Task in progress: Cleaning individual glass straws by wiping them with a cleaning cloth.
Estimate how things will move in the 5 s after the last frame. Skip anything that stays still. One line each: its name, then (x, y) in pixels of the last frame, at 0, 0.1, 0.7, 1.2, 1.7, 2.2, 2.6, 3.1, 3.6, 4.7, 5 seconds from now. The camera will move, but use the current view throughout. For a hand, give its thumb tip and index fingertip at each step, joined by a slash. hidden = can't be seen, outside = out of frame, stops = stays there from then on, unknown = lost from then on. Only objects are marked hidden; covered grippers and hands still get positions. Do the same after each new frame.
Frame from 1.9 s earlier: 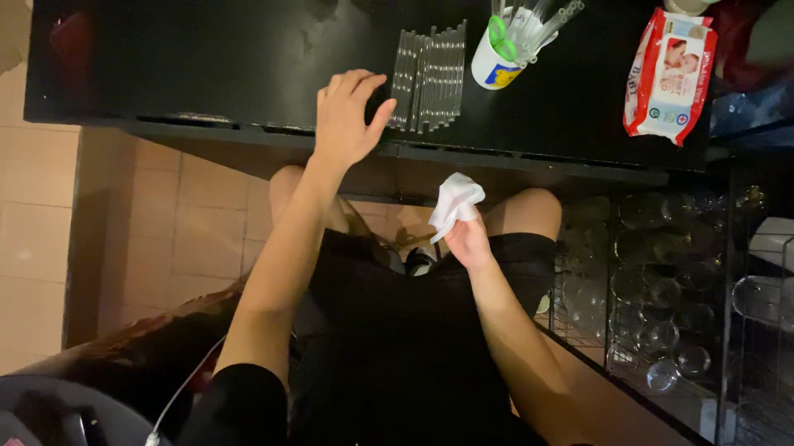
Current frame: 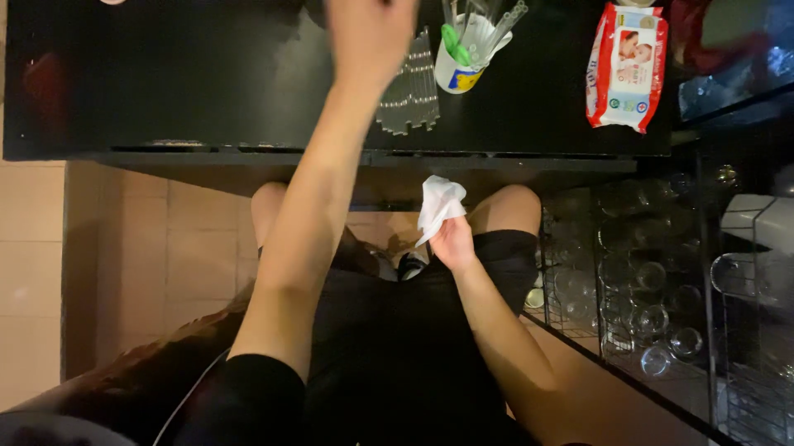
white cleaning wipe: (440, 204) (442, 204) (392, 238) (397, 239) (396, 230) (397, 233) (399, 231) stops
clear glass straw: hidden hidden (383, 226) (383, 226) (396, 229) (369, 215) (383, 219) (394, 222) (406, 231) (390, 222) (407, 231)
right hand: (456, 200)/(439, 187) (457, 198)/(440, 186) (397, 243)/(389, 237) (402, 238)/(399, 236) (399, 234)/(400, 233) (403, 235)/(400, 229) (401, 232)/(399, 236) (402, 229)/(401, 227) (400, 229)/(395, 221) (398, 230)/(401, 231) (401, 229)/(405, 228)

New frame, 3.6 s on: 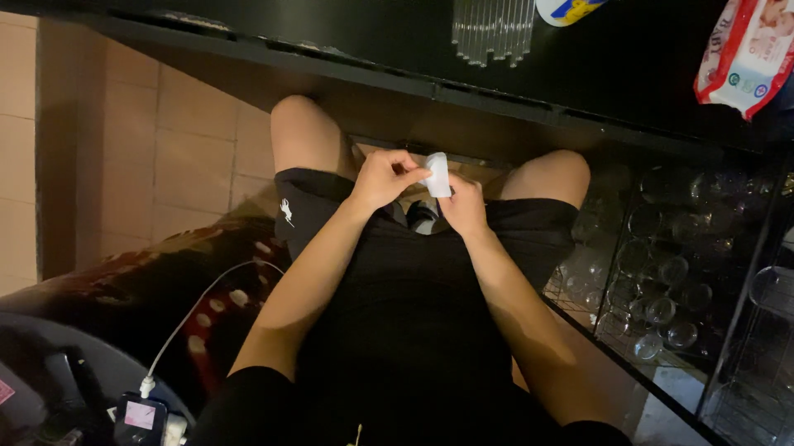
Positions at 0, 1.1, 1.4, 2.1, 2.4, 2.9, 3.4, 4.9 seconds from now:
white cleaning wipe: (437, 175) (433, 184) (435, 179) (429, 187) (433, 178) (435, 184) (475, 166) (497, 159)
clear glass straw: (445, 186) (428, 174) (443, 187) (426, 171) (443, 184) (405, 138) (465, 171) (466, 172)
left hand: (426, 173)/(413, 172) (407, 148)/(406, 145) (428, 173)/(425, 170) (402, 139)/(403, 132) (418, 161)/(419, 156) (355, 123)/(359, 132) (430, 190)/(427, 181) (432, 192)/(433, 187)
right hand: (437, 183)/(434, 173) (434, 184)/(434, 185) (435, 183)/(437, 183) (433, 187)/(427, 186) (435, 184)/(434, 182) (443, 177)/(436, 173) (478, 166)/(474, 157) (491, 160)/(494, 147)

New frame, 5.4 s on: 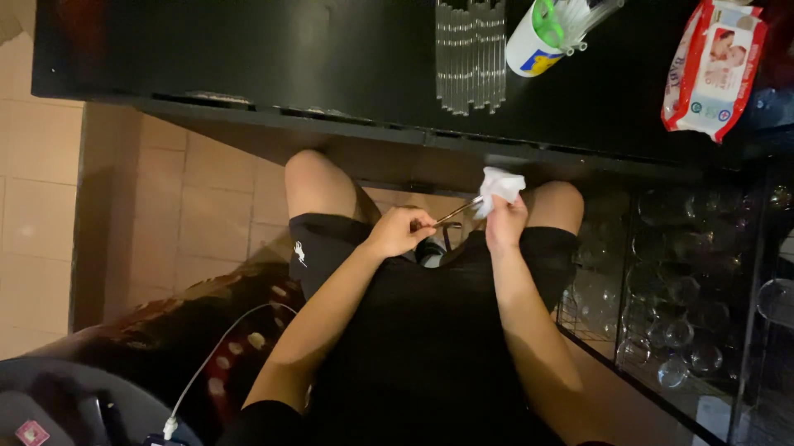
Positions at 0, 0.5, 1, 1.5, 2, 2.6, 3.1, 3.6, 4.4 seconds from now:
white cleaning wipe: (499, 187) (477, 192) (465, 198) (506, 187) (499, 188) (493, 185) (486, 184) (489, 182) (432, 234)
clear glass straw: (464, 208) (465, 212) (463, 197) (399, 69) (426, 50) (437, 45) stops
left hand: (431, 231)/(431, 226) (434, 230)/(436, 223) (439, 225)/(441, 216) (398, 132)/(396, 116) (438, 101)/(443, 82) (582, 15)/outside (598, 37)/(608, 15) unknown
right hand: (491, 192)/(495, 178) (479, 199)/(479, 184) (464, 202)/(460, 196) (528, 185)/(512, 167) (518, 184)/(504, 170) (515, 178)/(492, 166) (506, 176)/(486, 165) (512, 176)/(488, 165) (434, 230)/(427, 224)

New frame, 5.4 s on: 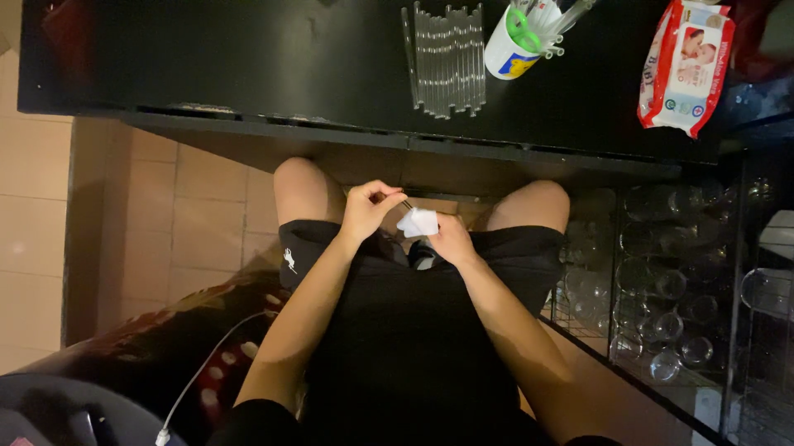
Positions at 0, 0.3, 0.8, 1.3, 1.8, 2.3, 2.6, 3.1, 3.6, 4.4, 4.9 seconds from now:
white cleaning wipe: (418, 223) (422, 222) (421, 218) (417, 223) (420, 225) (417, 231) (418, 226) (423, 219) (440, 208) (473, 190) (467, 186)
clear glass straw: (421, 217) (428, 222) (429, 221) (411, 212) (423, 221) (402, 206) (405, 208) (427, 219) (400, 176) (447, 203) (446, 206)
left hand: (402, 198)/(399, 196) (410, 206)/(407, 203) (414, 205)/(407, 206) (384, 177)/(379, 186) (409, 200)/(402, 205) (377, 172)/(372, 185) (381, 174)/(375, 188) (418, 206)/(408, 209) (357, 173)/(364, 192) (423, 221)/(417, 226) (422, 230)/(416, 232)
right hand: (422, 226)/(413, 217) (421, 227)/(416, 218) (421, 223)/(415, 211) (422, 228)/(411, 219) (423, 221)/(415, 218) (422, 223)/(415, 220) (422, 222)/(417, 217) (425, 221)/(420, 214) (449, 198)/(437, 190) (474, 192)/(474, 179) (462, 195)/(462, 182)

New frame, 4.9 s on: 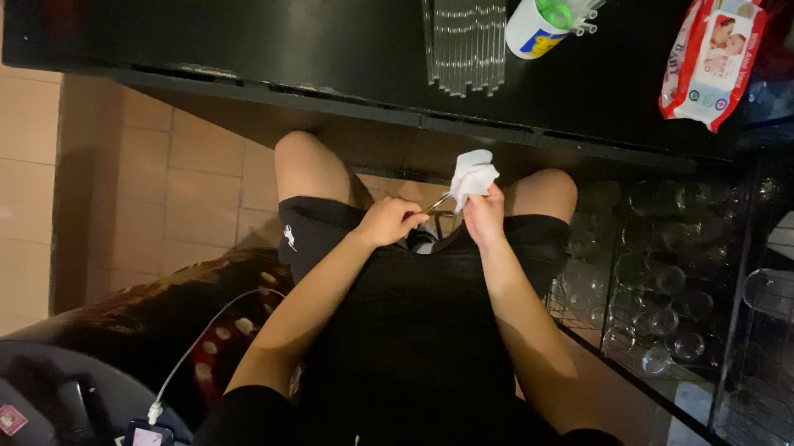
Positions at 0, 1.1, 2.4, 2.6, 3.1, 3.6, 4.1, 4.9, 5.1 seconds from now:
white cleaning wipe: (473, 176) (435, 193) (425, 204) (421, 211) (422, 213) (425, 213) (447, 188) (469, 186) (468, 184)
clear glass straw: (452, 195) (435, 183) (427, 204) (418, 203) (416, 200) (420, 197) (372, 52) (427, 41) (427, 43)
left hand: (426, 219)/(420, 220) (422, 206)/(420, 201) (404, 183)/(396, 179) (400, 177)/(397, 170) (394, 176)/(393, 173) (396, 174)/(391, 170) (368, 99)/(360, 97) (439, 82)/(429, 38) (443, 70)/(437, 28)
right hand: (468, 184)/(469, 171) (435, 202)/(431, 198) (433, 210)/(426, 203) (427, 215)/(417, 207) (431, 216)/(424, 211) (432, 209)/(423, 202) (458, 183)/(445, 174) (488, 178)/(467, 165) (486, 177)/(467, 165)

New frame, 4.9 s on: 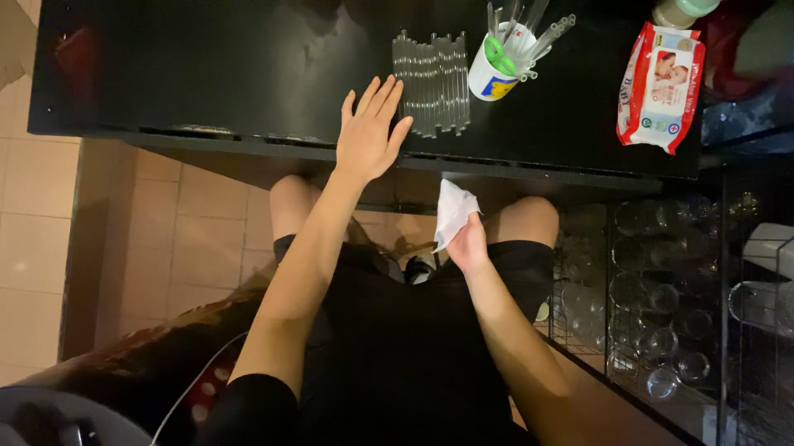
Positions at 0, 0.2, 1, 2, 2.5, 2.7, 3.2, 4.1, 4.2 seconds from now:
white cleaning wipe: (453, 211) (452, 209) (457, 208) (408, 244) (414, 241) (412, 241) (412, 240) (414, 234) (412, 230)
clear glass straw: hidden hidden (511, 49) (402, 228) (407, 228) (410, 233) (413, 235) (420, 235) (414, 227)
left hand: (407, 119)/(395, 81) (408, 108)/(400, 74) (516, 75)/(522, 62) (388, 191)/(390, 189) (389, 197)/(385, 198) (394, 203)/(385, 209) (396, 209)/(387, 220) (408, 216)/(397, 226) (398, 206)/(390, 218)
right hand: (470, 202)/(451, 191) (469, 201)/(450, 191) (471, 203)/(457, 190) (414, 248)/(403, 239) (421, 246)/(412, 240) (420, 245)/(412, 243) (419, 239)/(417, 237) (417, 234)/(412, 225) (419, 236)/(413, 229)

